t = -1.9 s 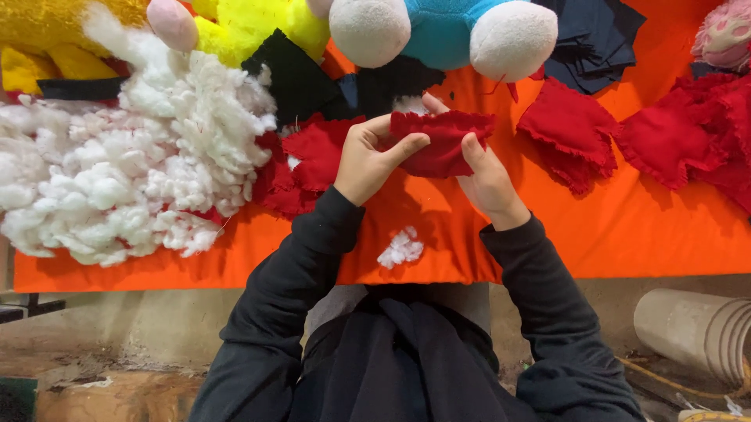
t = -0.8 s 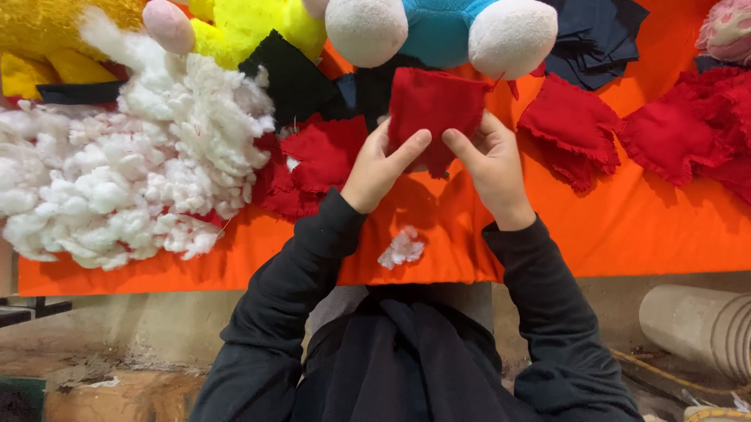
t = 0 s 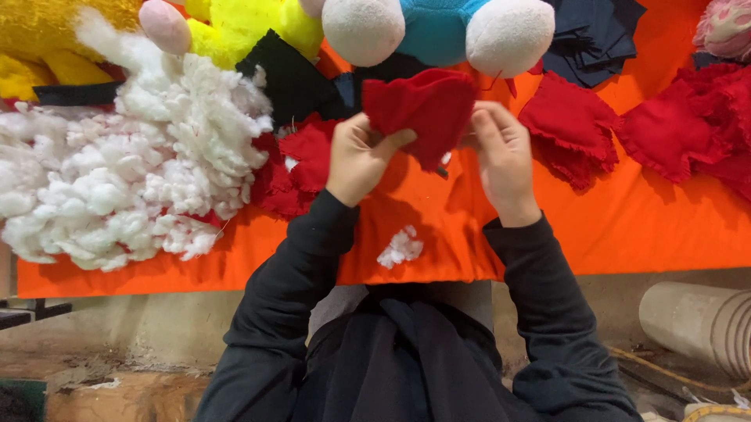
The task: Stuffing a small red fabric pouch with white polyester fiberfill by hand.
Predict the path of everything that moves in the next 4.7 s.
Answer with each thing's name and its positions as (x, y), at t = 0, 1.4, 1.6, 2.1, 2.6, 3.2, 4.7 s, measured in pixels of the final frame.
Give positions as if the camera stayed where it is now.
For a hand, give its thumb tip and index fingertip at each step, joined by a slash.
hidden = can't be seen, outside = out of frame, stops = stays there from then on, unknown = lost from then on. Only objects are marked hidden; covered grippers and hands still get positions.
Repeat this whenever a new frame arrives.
small red fabric pouch: (424, 114) (391, 103) (390, 109) (374, 107) stops
tuft of white fiberfill: hidden (448, 116) (478, 103) (426, 126) (463, 119) (437, 121) (437, 140)
left hand: (420, 129)/(407, 123) (403, 130)/(384, 100) (409, 129)/(375, 103) (428, 134)/(425, 124) (429, 138)/(429, 130) (426, 132)/(415, 106) (427, 135)/(422, 120)
right hand: (477, 110)/(461, 107) (440, 114)/(439, 101) (475, 107)/(487, 106) (445, 131)/(446, 124) (514, 102)/(507, 97) (462, 114)/(474, 89) (452, 160)/(442, 139)

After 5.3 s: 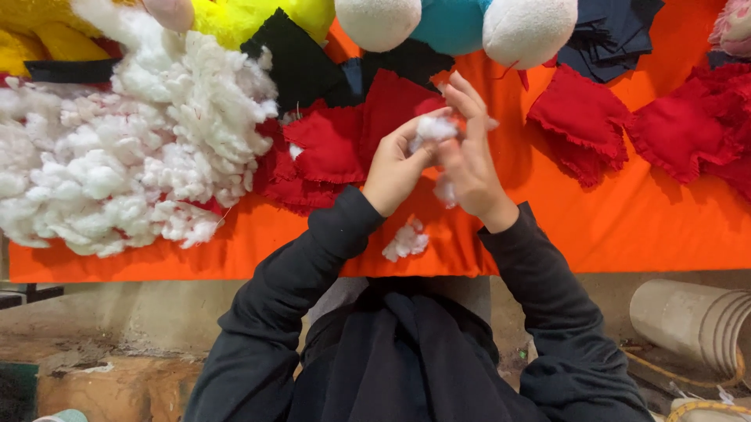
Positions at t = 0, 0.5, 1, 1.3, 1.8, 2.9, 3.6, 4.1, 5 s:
tuft of white fiberfill: (435, 128) (429, 116) (434, 115) (444, 118) (435, 113) (455, 103) (442, 116) (452, 118) (441, 115)
left hand: (444, 139)/(450, 108) (430, 134)/(446, 107) (434, 124)/(423, 103) (435, 118)/(441, 98) (443, 123)/(438, 98) (456, 140)/(447, 108) (454, 135)/(446, 112) (446, 133)/(447, 120) (449, 130)/(440, 106)
right hand: (443, 138)/(445, 90) (436, 134)/(433, 114) (451, 129)/(450, 102) (453, 123)/(456, 112) (441, 128)/(438, 121) (454, 121)/(476, 96) (456, 123)/(459, 114) (470, 116)/(470, 113) (449, 127)/(449, 128)

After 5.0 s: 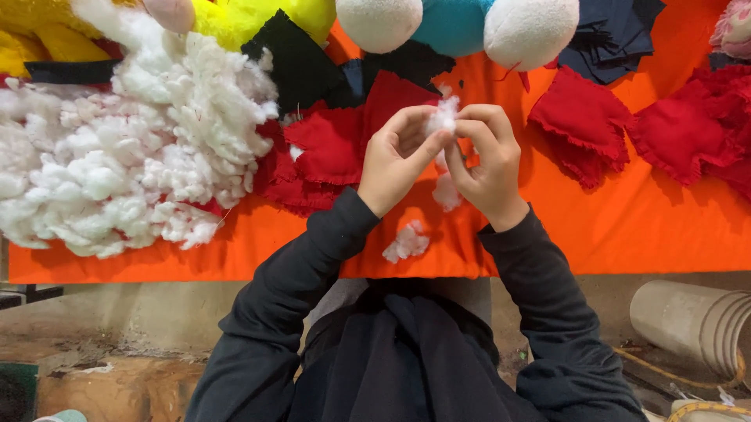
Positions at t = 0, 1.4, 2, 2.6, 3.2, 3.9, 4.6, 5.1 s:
left hand: (450, 132)/(441, 108) (443, 141)/(443, 129) (446, 130)/(446, 114) (438, 130)/(444, 117) (441, 136)/(444, 126) (431, 119)/(432, 106) (438, 125)/(429, 113) (440, 124)/(443, 110)
right hand: (450, 129)/(450, 130) (476, 124)/(474, 125) (451, 130)/(452, 128) (471, 122)/(469, 119) (457, 121)/(456, 122) (449, 136)/(452, 105) (477, 112)/(486, 109) (471, 116)/(469, 114)

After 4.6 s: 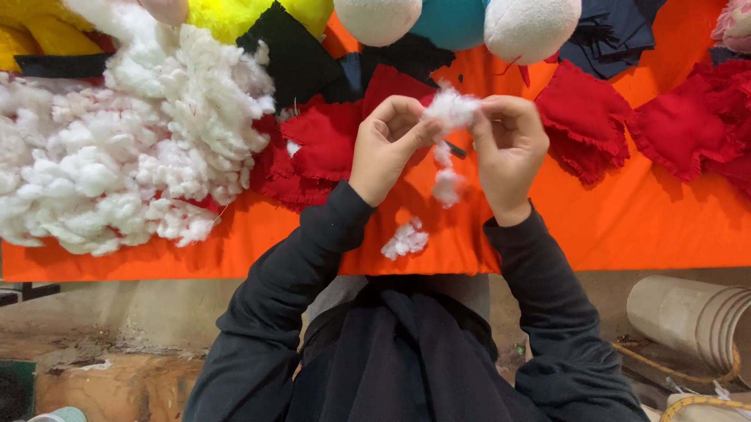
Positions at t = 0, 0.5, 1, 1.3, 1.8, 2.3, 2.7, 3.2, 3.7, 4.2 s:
left hand: (438, 121)/(429, 108) (440, 119)/(443, 106) (445, 129)/(443, 114) (444, 132)/(443, 123) (434, 116)/(428, 90) (432, 118)/(424, 103) (434, 114)/(435, 96) (441, 123)/(440, 113) (449, 127)/(450, 114) (441, 123)/(441, 108)
right hand: (477, 108)/(486, 104) (471, 112)/(469, 109) (451, 127)/(454, 115) (462, 125)/(463, 121) (445, 127)/(448, 120) (464, 110)/(475, 107) (447, 126)/(444, 116) (462, 120)/(455, 113) (451, 124)/(460, 115) (487, 105)/(497, 103)

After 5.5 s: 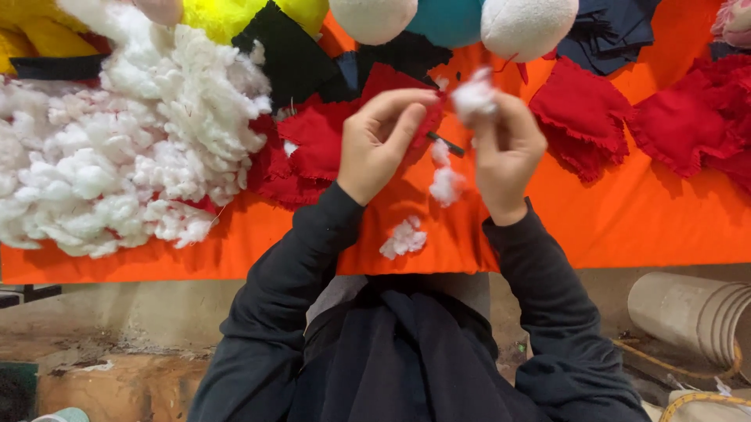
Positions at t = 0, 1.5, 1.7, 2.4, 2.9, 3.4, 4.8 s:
small red fabric pouch: (397, 89) (441, 123) (442, 123) (441, 122) (441, 121) (443, 122) (438, 102)
tuft of white fiberfill: (474, 97) (487, 135) (492, 134) (494, 127) (512, 112) (493, 122) (478, 134)
left hand: (425, 104)/(437, 94) (435, 120)/(446, 106) (436, 120)/(447, 106) (438, 121)/(445, 102) (437, 125)/(444, 105) (440, 125)/(447, 107) (444, 137)/(445, 132)
right hand: (486, 104)/(481, 98) (494, 124)/(472, 117) (498, 126)/(477, 121) (496, 130)/(502, 123) (524, 111)/(536, 102) (483, 122)/(496, 113) (459, 130)/(463, 134)

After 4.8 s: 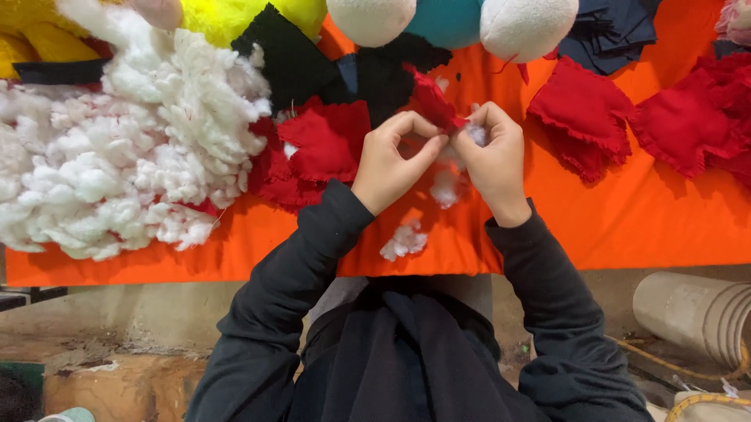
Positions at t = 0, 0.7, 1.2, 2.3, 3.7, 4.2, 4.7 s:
small red fabric pouch: (433, 102) (414, 89) (450, 112) (412, 103) (437, 129) (439, 150) (433, 124)
tuft of white fiberfill: (475, 134) (461, 118) hidden hidden hidden hidden hidden
left hand: (441, 137)/(441, 132) (442, 126)/(437, 119) (459, 162)/(460, 156) (437, 111)/(418, 102) (442, 134)/(442, 111) (433, 125)/(449, 115) (441, 127)/(437, 121)
right hand: (456, 130)/(460, 134) (453, 115)/(467, 90) (472, 107)/(490, 134) (455, 136)/(435, 99) (441, 136)/(446, 118) (430, 162)/(432, 143) (451, 129)/(474, 73)

